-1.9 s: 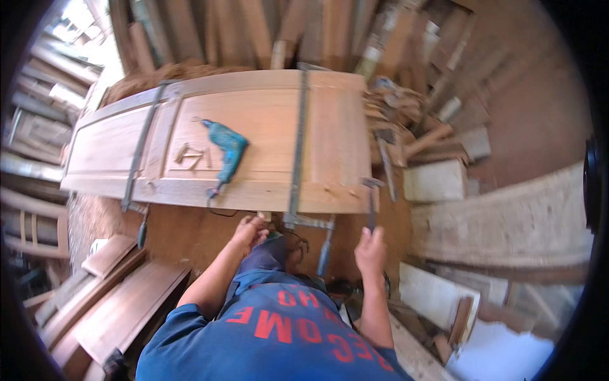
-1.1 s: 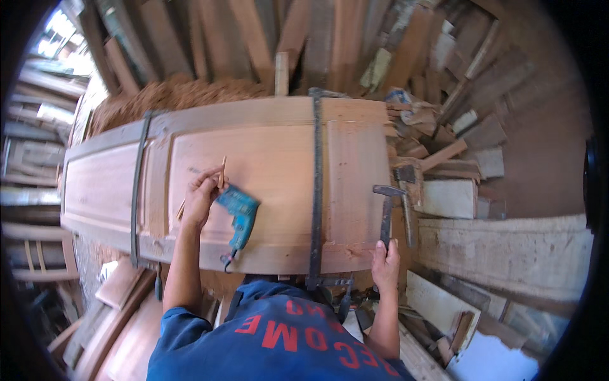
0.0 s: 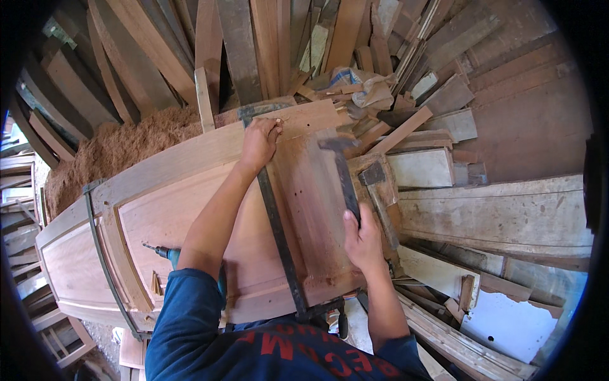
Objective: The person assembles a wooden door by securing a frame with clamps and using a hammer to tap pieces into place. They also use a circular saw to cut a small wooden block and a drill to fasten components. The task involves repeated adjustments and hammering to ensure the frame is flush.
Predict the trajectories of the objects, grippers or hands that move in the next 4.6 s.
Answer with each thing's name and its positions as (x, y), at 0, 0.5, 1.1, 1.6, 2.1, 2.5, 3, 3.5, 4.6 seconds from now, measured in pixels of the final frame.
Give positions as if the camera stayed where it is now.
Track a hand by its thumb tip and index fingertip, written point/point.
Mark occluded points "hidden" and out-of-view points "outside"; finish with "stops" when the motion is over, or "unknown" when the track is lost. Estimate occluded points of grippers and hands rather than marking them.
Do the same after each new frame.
metal hammer: (345, 179) (336, 113) (362, 177) (310, 146) (313, 140) (327, 141) (345, 171) (352, 182) (386, 178)
small wooden peg: (279, 125) (288, 134) stops
small wooden peg: hidden (177, 290) (177, 290) (177, 290) (177, 290) (177, 290) (177, 290) (190, 292) (306, 117)
left hand: (279, 128)/(280, 127) (274, 174)/(254, 153) (274, 194)/(259, 174) (277, 190)/(262, 168) (273, 188)/(258, 166) (277, 197)/(261, 174) (227, 284)/(223, 275) (191, 297)/(190, 296) (309, 120)/(305, 121)
right hand: (349, 213)/(352, 205) (329, 164)/(333, 154) (319, 179)/(328, 174) (312, 172)/(324, 174) (316, 176)/(324, 175) (317, 176)/(324, 173) (344, 188)/(347, 190) (352, 206)/(352, 211) (379, 204)/(378, 212)

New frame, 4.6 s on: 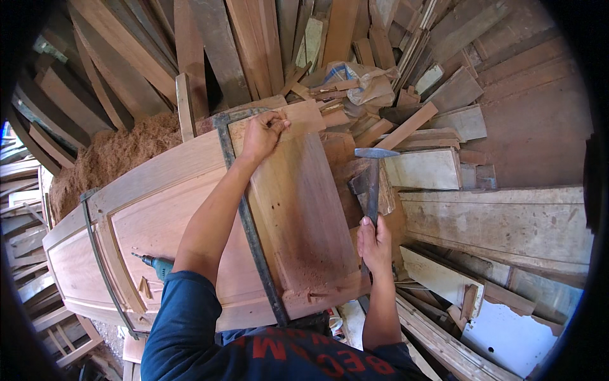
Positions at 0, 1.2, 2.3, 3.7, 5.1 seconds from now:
metal hammer: (373, 189) (316, 144) (315, 137) (410, 224) (335, 159)
small wooden peg: (284, 122) (291, 124) (293, 131) stops
left hand: (288, 125)/(284, 126) (292, 129)/(285, 124) (271, 212)/(241, 190) (273, 215)/(243, 192) (272, 217)/(242, 194)
right hand: (364, 219)/(363, 226) (325, 173)/(335, 165) (321, 173)/(331, 171) (333, 188)/(341, 184) (318, 182)/(328, 178)

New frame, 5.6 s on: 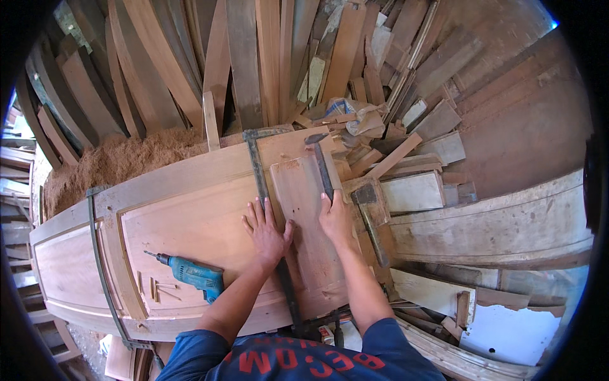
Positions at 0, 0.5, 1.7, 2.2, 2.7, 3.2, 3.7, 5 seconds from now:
metal hammer: (323, 170) (336, 170) (327, 227) stops
left hand: (290, 222)/(265, 201) (290, 222)/(265, 200) (243, 303)/(236, 288) (329, 332)/(323, 325) (353, 321)/(339, 324) (360, 317)/(362, 322) (351, 315)/(340, 320) unknown
right hand: (326, 195)/(333, 197) (323, 190)/(330, 191) (372, 278)/(376, 273) (341, 327)/(335, 324) (335, 330)/(332, 329) (344, 318)/(348, 313) (337, 328)/(341, 329) (328, 329)/(331, 326)

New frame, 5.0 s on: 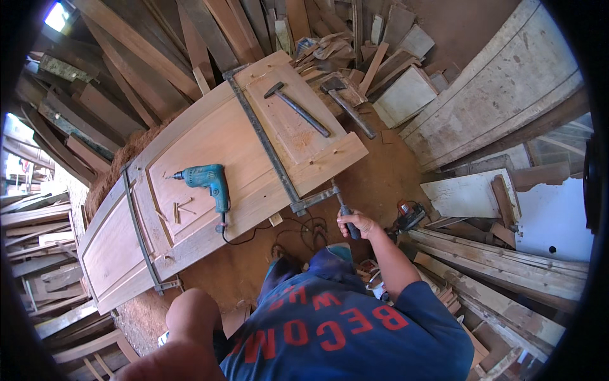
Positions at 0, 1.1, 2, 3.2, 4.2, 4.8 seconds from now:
long steel bar clamp: (265, 145) (267, 143) (269, 139) (268, 140) (270, 133) (268, 134)
right hand: (339, 220)/(343, 217) (342, 217)/(343, 217) (345, 215)/(347, 217) (346, 217)/(350, 209) (354, 215)/(355, 217) (352, 215)/(352, 214)

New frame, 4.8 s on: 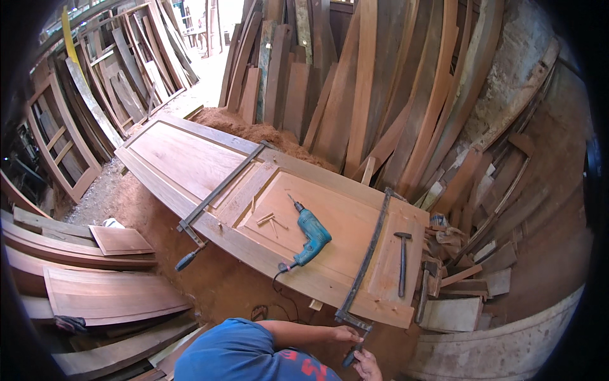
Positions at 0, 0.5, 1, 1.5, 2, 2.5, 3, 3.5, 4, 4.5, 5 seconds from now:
long steel bar clamp: (371, 254) (372, 255) (373, 255) (372, 253) (373, 253) (365, 247) (350, 224) (342, 219) (303, 175) (177, 156) (136, 183)
left hand: (363, 340)/(358, 341) (344, 308)/(342, 311) (350, 305)/(345, 311) (351, 304)/(347, 309) (354, 303)/(352, 308) (361, 284)/(359, 293) (328, 257)/(328, 267) (322, 246)/(316, 249) (287, 198)/(287, 193) (154, 212)/(154, 213) (117, 239)/(115, 242)
right hand: (354, 351)/(354, 350) (351, 350)/(357, 351) (351, 348)/(362, 349) (353, 349)/(363, 350) (357, 349)/(362, 347) (346, 317)/(351, 310) (365, 249)/(360, 251) (344, 223)/(343, 223) (316, 163)/(318, 159) (161, 171)/(166, 167) (122, 210)/(124, 209)

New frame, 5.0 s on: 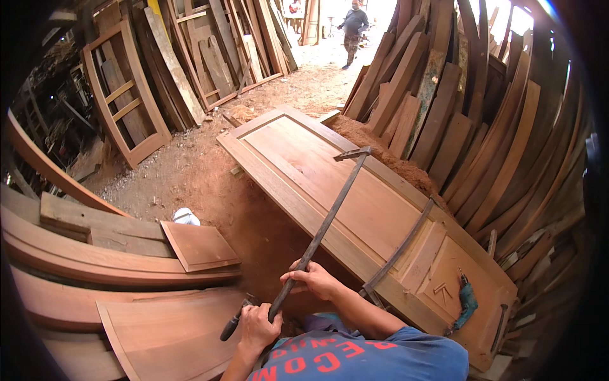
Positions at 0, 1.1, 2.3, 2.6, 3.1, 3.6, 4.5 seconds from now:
long steel bar clamp: (320, 236) (277, 155) (265, 134) (265, 134) (265, 128) (267, 133) (270, 136)
left hand: (281, 314)/(273, 315) (227, 203)/(230, 207) (229, 155)/(230, 161) (229, 154)/(230, 162) (232, 154)/(229, 161) (232, 156)/(231, 163) (235, 162)/(234, 168)
right hand: (291, 273)/(290, 269) (260, 168)/(260, 165) (256, 138)/(258, 141) (241, 155)/(241, 161) (223, 155)/(222, 158) (241, 154)/(242, 161) (267, 146)/(263, 148)

